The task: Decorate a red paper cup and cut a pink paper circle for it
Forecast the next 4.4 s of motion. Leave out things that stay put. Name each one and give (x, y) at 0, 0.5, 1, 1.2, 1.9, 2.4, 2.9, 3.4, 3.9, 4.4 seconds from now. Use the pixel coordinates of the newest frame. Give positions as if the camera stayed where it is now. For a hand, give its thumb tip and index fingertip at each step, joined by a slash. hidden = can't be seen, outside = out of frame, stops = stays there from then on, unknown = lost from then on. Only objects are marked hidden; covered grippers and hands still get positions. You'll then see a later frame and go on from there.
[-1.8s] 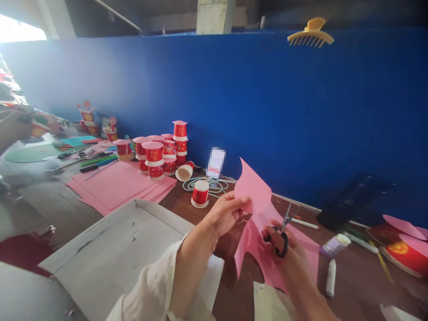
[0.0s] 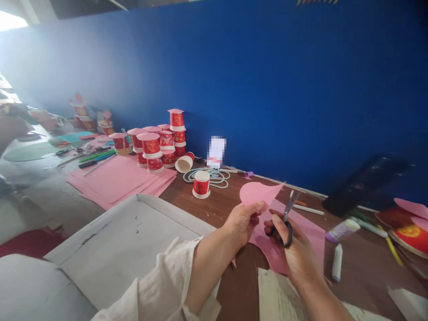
black-handled scissors: (285, 220) (271, 222) (272, 223) (272, 222) stops
right hand: (273, 217)/(271, 209) (262, 222)/(258, 214) (261, 221)/(259, 213) (261, 221)/(259, 214) (261, 221)/(260, 214) (261, 222)/(261, 215) (261, 223)/(261, 215) (264, 222)/(263, 214) stops

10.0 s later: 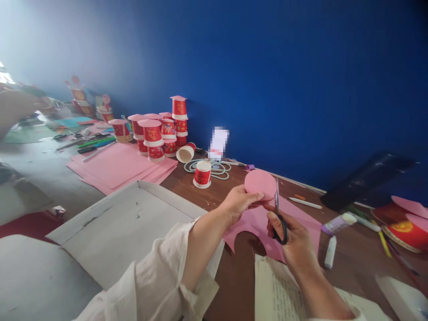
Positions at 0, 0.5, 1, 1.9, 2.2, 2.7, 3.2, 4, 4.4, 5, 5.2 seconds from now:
left hand: (272, 192)/(266, 191) (269, 194)/(264, 190) (265, 192)/(260, 188) (269, 194)/(263, 191) (270, 193)/(262, 191) (268, 193)/(262, 191) (263, 190)/(259, 190) (264, 192)/(262, 192) (265, 192)/(261, 192) (268, 194)/(263, 195) (269, 194)/(263, 195)

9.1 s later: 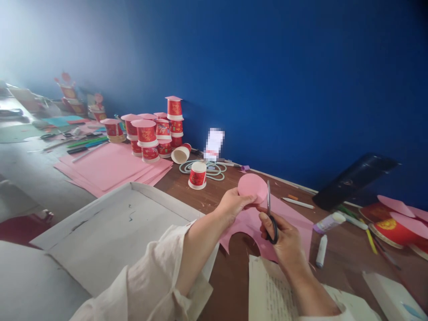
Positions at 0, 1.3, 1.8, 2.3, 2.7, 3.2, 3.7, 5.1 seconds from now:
black-handled scissors: (270, 214) (272, 214) (272, 214) (272, 212) (276, 213) (299, 213) (293, 213) (266, 213)
pink paper circle: (253, 188) (255, 188) (254, 188) (255, 187) (257, 186) (266, 201) (267, 202) (248, 189)
left hand: (260, 195)/(256, 193) (261, 195)/(255, 195) (261, 195)/(254, 196) (260, 195)/(254, 194) (260, 193)/(255, 193) (268, 211)/(265, 203) (268, 203)/(260, 201) (256, 186)/(253, 184)
right hand: (260, 212)/(257, 209) (262, 212)/(257, 208) (262, 212)/(257, 208) (263, 211)/(259, 208) (266, 210)/(265, 204) (283, 207)/(289, 196) (277, 209)/(278, 198) (261, 214)/(254, 208)

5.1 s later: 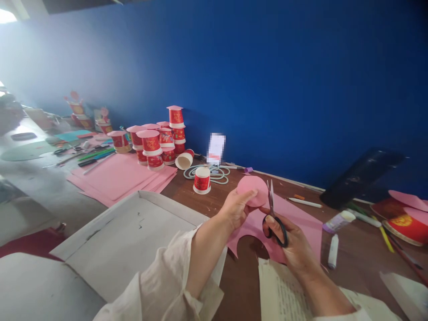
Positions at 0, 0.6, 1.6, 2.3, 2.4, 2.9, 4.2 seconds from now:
black-handled scissors: (272, 215) (272, 215) (271, 216) (272, 215) (271, 215) (282, 214) (271, 216)

